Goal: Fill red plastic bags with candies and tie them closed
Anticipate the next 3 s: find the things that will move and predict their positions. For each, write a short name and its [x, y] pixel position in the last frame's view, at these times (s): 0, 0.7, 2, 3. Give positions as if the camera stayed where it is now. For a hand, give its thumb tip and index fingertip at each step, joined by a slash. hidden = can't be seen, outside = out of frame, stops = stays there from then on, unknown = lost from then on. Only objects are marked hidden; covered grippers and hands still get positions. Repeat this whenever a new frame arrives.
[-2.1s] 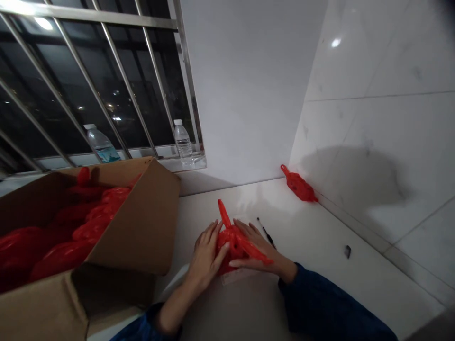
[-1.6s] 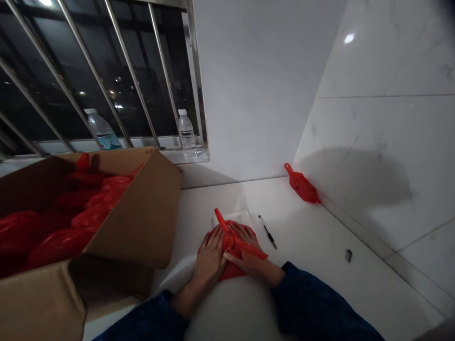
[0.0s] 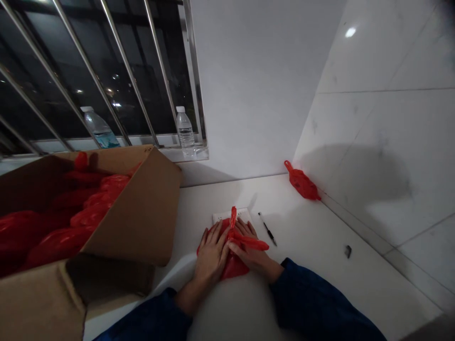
knotted red plastic bag: [232, 251] [231, 251] [230, 275] [235, 249]
left hand: [227, 243]/[231, 226] [229, 245]/[229, 228] [216, 264]/[223, 264] [235, 244]/[234, 229]
right hand: [230, 242]/[228, 223] [231, 239]/[227, 225] [226, 292]/[225, 264] [238, 251]/[236, 228]

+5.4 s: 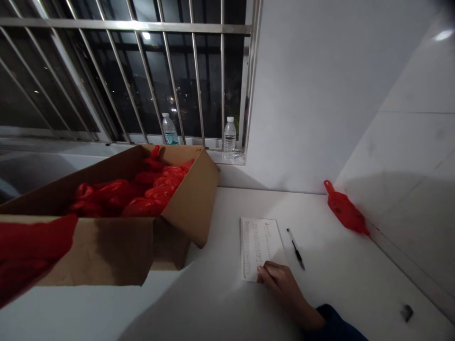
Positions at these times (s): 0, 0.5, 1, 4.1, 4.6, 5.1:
open red plastic bag: [346, 211] [346, 211] [346, 211] hidden [327, 208] [261, 251]

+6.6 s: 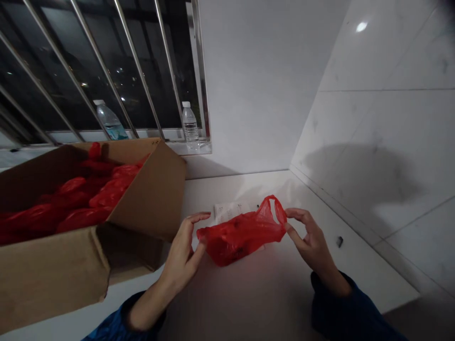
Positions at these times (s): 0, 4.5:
left hand: [204, 234]/[207, 219] [220, 254]/[225, 245]

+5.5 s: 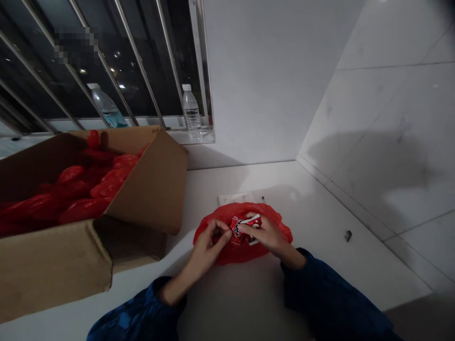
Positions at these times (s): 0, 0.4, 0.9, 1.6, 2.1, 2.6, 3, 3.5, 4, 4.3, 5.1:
red candy packet with black character: [236, 230] [236, 232] [231, 229] [231, 235] [229, 233] [227, 240] [225, 238] [240, 220] [243, 221] [244, 222] hidden
left hand: [233, 232]/[230, 233] [233, 234]/[228, 242] [227, 228]/[223, 235] [225, 226]/[223, 234] [222, 225]/[219, 232] [227, 228]/[226, 229] [219, 225]/[217, 228] [226, 234]/[229, 229] [229, 243]/[224, 228] [227, 233]/[227, 225] [223, 227]/[228, 222]

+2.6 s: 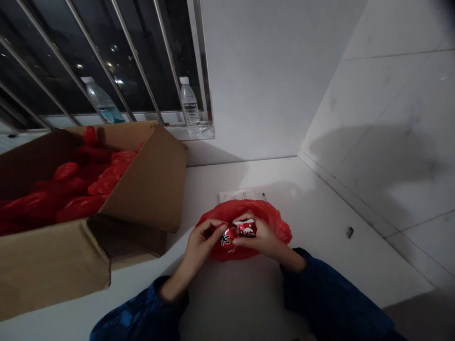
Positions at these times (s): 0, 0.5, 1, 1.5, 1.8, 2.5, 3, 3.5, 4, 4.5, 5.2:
red candy packet with black character: [227, 238] [225, 236] [240, 217] [242, 218] [244, 219] hidden hidden hidden hidden hidden hidden
red candy packet with white ends: [245, 228] [248, 226] [256, 217] [254, 218] [253, 218] [251, 223] [255, 224] [242, 229] [233, 226] [233, 225] [231, 231]
left hand: [226, 226]/[226, 226] [219, 222]/[217, 226] [226, 231]/[229, 226] [229, 240]/[224, 225] [227, 230]/[226, 223] [223, 225]/[228, 219] [219, 226]/[219, 216] [241, 237]/[236, 240] [232, 231]/[225, 230] [231, 228]/[221, 237] [225, 225]/[223, 229]
right hand: [235, 242]/[236, 223] [236, 238]/[239, 223] [244, 220]/[246, 213] unknown

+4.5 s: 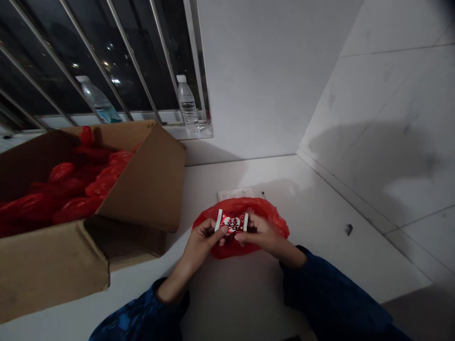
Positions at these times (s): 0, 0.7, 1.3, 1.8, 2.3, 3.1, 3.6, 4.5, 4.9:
red candy packet with white ends: [232, 224] [230, 230] [230, 234] [243, 244] [246, 218] [244, 219] stops
small dark red candy packet: [228, 228] [228, 228] [228, 228] [228, 228] [228, 228] [228, 228] [228, 228] [217, 225] hidden
left hand: [230, 227]/[220, 236] [224, 224]/[222, 228] [222, 226]/[219, 231] [225, 234]/[226, 240] [212, 235]/[215, 231] [209, 240]/[209, 229] [204, 240]/[205, 237] [217, 232]/[217, 214] [216, 227]/[220, 220]
right hand: [236, 238]/[233, 223] [237, 229]/[236, 226] [240, 227]/[241, 230] [243, 235]/[252, 240] [250, 212]/[245, 207] [284, 220]/[287, 211] [289, 227]/[292, 219] [242, 218]/[241, 212] [242, 217]/[238, 213]

